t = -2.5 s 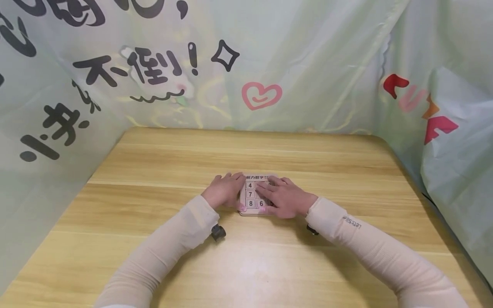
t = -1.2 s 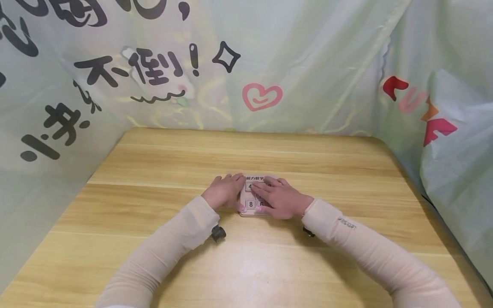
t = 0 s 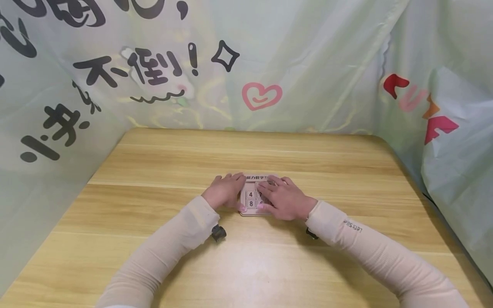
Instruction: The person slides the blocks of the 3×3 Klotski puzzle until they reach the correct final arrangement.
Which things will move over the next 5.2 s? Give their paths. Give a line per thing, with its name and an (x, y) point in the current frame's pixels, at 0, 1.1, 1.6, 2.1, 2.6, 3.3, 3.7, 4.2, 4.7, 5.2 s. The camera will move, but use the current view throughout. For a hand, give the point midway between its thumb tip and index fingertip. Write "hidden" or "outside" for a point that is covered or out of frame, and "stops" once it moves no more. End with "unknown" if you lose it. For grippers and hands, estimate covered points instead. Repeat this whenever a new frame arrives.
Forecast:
number 7 puzzle tile: hidden (261, 194) (261, 194) (261, 194) (261, 194) (270, 195) (271, 195) hidden hidden hidden
right hand: (261, 198) (265, 194) (265, 197) (271, 201) (272, 199) (272, 204) (276, 204) (267, 199) (266, 201) (260, 202)

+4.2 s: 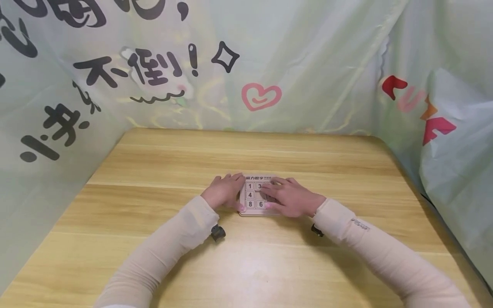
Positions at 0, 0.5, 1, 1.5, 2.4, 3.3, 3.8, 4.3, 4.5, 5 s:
right hand: (266, 199) (266, 201) (259, 203) (265, 204) (255, 206) (255, 197) (273, 194) (265, 197) (269, 198) (272, 198)

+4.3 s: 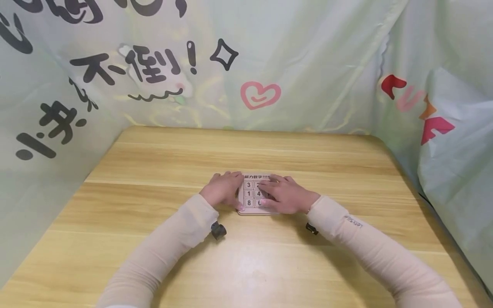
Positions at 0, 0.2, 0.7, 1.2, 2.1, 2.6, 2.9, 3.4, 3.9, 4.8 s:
right hand: (264, 196) (268, 196) (271, 197) (271, 200) (273, 208) (271, 203) (268, 203) (257, 204) (265, 202) (254, 200)

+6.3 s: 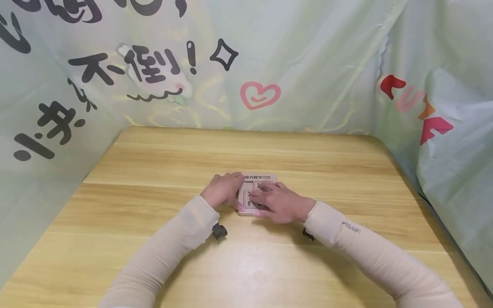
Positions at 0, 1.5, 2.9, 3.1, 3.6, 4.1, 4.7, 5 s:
number 1 puzzle tile: hidden (259, 193) hidden (259, 185) (259, 185) (259, 185) (249, 185) (248, 185)
number 3 puzzle tile: (249, 194) (249, 194) (251, 193) (259, 194) stops
number 2 puzzle tile: (258, 185) (258, 185) (258, 185) (258, 185) (249, 190) (249, 194) stops
right hand: (256, 206) (258, 204) (256, 204) (264, 203) (253, 200) (261, 196) (255, 197) (266, 196)

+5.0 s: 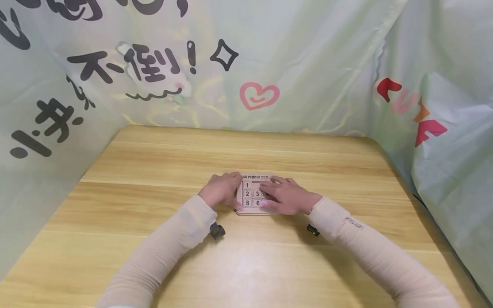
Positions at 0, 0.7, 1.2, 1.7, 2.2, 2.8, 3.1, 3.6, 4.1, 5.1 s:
number 2 puzzle tile: (247, 194) (247, 194) (247, 194) (247, 194) (247, 194) (247, 194) (248, 194) (257, 194) stops
right hand: (264, 195) (259, 196) (270, 202) (264, 201) (266, 202) (270, 202) (254, 204) (262, 203) (254, 198) (262, 199)

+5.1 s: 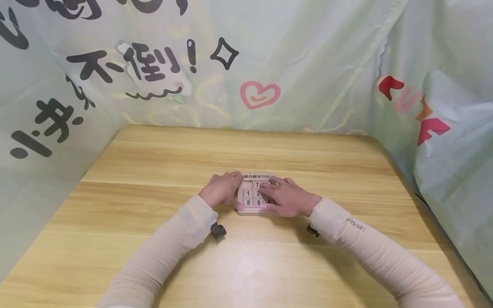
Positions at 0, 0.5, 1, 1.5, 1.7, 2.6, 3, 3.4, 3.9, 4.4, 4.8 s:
number 2 puzzle tile: (258, 194) (258, 193) (258, 193) (258, 192) (258, 189) (258, 184) stops
right hand: (263, 198) (251, 198) (261, 203) (262, 203) (262, 201) (270, 203) (262, 204) (270, 198) (263, 198) (269, 203) (266, 200)

